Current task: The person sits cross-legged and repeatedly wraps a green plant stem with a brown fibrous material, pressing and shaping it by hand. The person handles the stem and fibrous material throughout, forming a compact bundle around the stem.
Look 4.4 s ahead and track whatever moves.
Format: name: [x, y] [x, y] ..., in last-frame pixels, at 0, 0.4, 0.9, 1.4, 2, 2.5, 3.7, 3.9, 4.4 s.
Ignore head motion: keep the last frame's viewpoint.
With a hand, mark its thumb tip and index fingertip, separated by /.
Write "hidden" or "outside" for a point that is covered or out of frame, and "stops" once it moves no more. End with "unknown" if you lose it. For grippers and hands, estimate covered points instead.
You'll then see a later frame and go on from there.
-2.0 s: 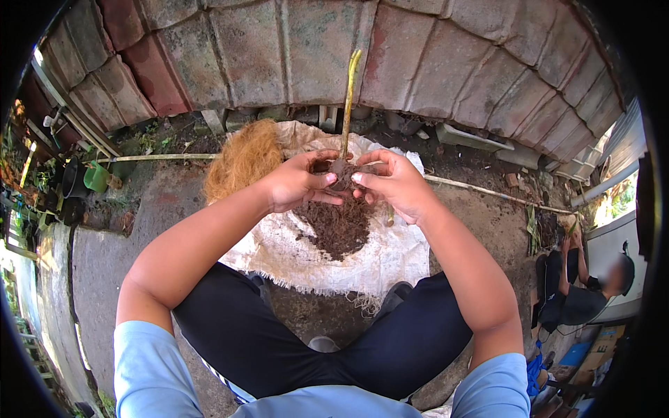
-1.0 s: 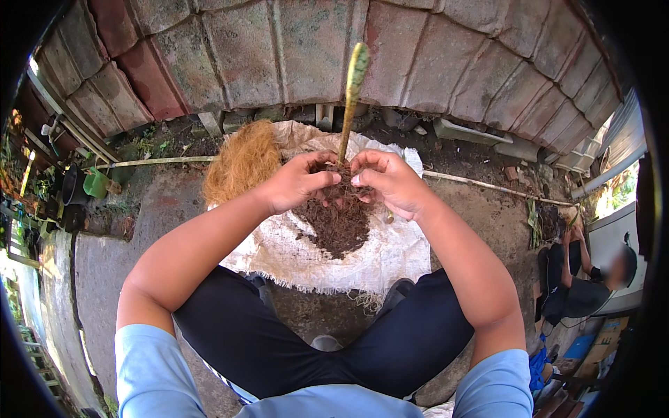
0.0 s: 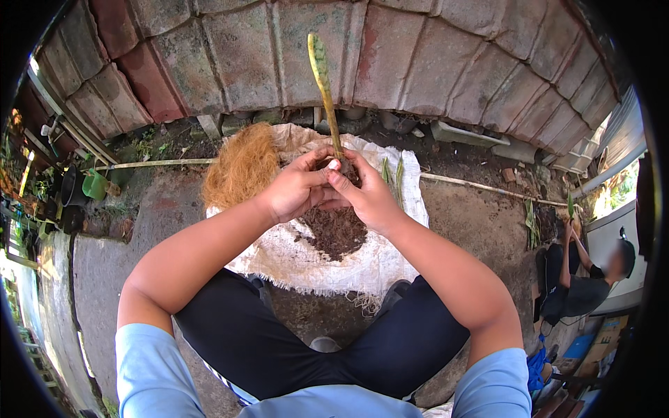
snake plant cutting with soil ball: [330, 115] [325, 116] [325, 115] [313, 120] [294, 138] [293, 135] [304, 139] [307, 143] [306, 138]
left hand: [333, 167]/[342, 151] [328, 164]/[340, 154] [335, 164]/[346, 151] [324, 162]/[336, 147] [316, 138]/[344, 146] [315, 138]/[337, 143] [325, 160]/[329, 158] stops
right hand: [334, 171]/[330, 151] [338, 169]/[324, 158] [348, 162]/[332, 152] [337, 162]/[337, 141] [338, 169]/[336, 168] [340, 169]/[334, 163] [344, 174]/[333, 173] [348, 171]/[335, 171] [335, 180]/[318, 182]

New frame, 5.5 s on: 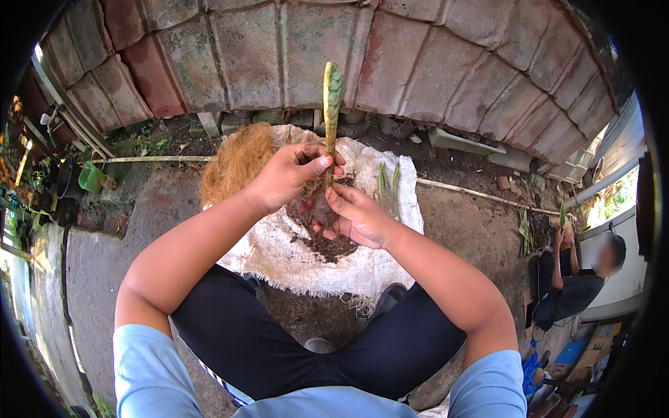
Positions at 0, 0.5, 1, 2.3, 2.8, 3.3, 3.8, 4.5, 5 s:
snake plant cutting with soil ball: [330, 141] [330, 139] [320, 136] [316, 137] [315, 138] [326, 147] [322, 141] [321, 145] [315, 136]
left hand: [331, 159]/[338, 162] [336, 160]/[339, 163] [328, 150]/[322, 158] [334, 157]/[315, 164] [334, 156]/[328, 156] [341, 175]/[340, 173] [337, 165]/[337, 164] [337, 161]/[333, 161] [324, 162]/[332, 170]
right hand: [331, 186]/[314, 201] [323, 194]/[320, 205] [336, 184]/[318, 193] [323, 200]/[324, 193] [336, 186]/[325, 194] [323, 199]/[325, 207] [327, 187]/[328, 201] [350, 180]/[339, 194] [351, 176]/[334, 190]

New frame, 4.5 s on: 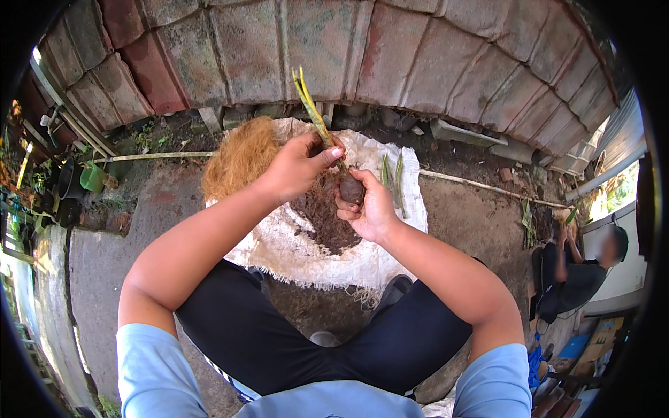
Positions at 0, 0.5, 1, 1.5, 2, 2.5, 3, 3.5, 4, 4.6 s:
snake plant cutting with soil ball: [325, 136] [319, 127] [303, 125] [315, 127] [311, 122] [308, 121] [322, 123] [337, 122] [353, 119] [356, 121]
left hand: [341, 151]/[338, 151] [328, 152]/[336, 160] [314, 143]/[322, 149] [323, 147]/[330, 152] [315, 138]/[326, 142] [314, 139]/[324, 136] [333, 152]/[339, 139] [333, 155]/[344, 143] [348, 168]/[348, 152] [353, 174]/[358, 164]
right hand: [355, 170]/[343, 184] [355, 166]/[338, 181] [353, 217]/[356, 218] [343, 226]/[352, 221] [339, 210]/[341, 210] [358, 179]/[354, 171] [362, 172]/[364, 164] stops

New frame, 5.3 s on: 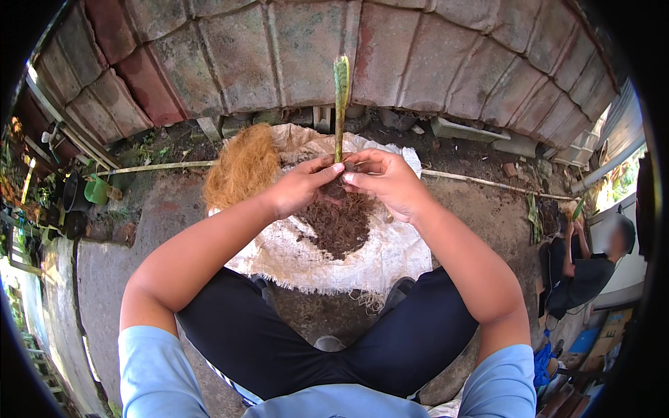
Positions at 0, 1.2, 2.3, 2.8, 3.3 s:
snake plant cutting with soil ball: [340, 127] [337, 129] [319, 118] stops
left hand: [338, 164]/[348, 163] [334, 164]/[347, 170] [335, 154]/[340, 153] [338, 156]/[352, 149] [341, 162]/[350, 148]
right hand: [349, 175]/[345, 164] [351, 174]/[352, 163] [337, 171]/[331, 159] [345, 168]/[338, 155] [349, 166]/[340, 150]

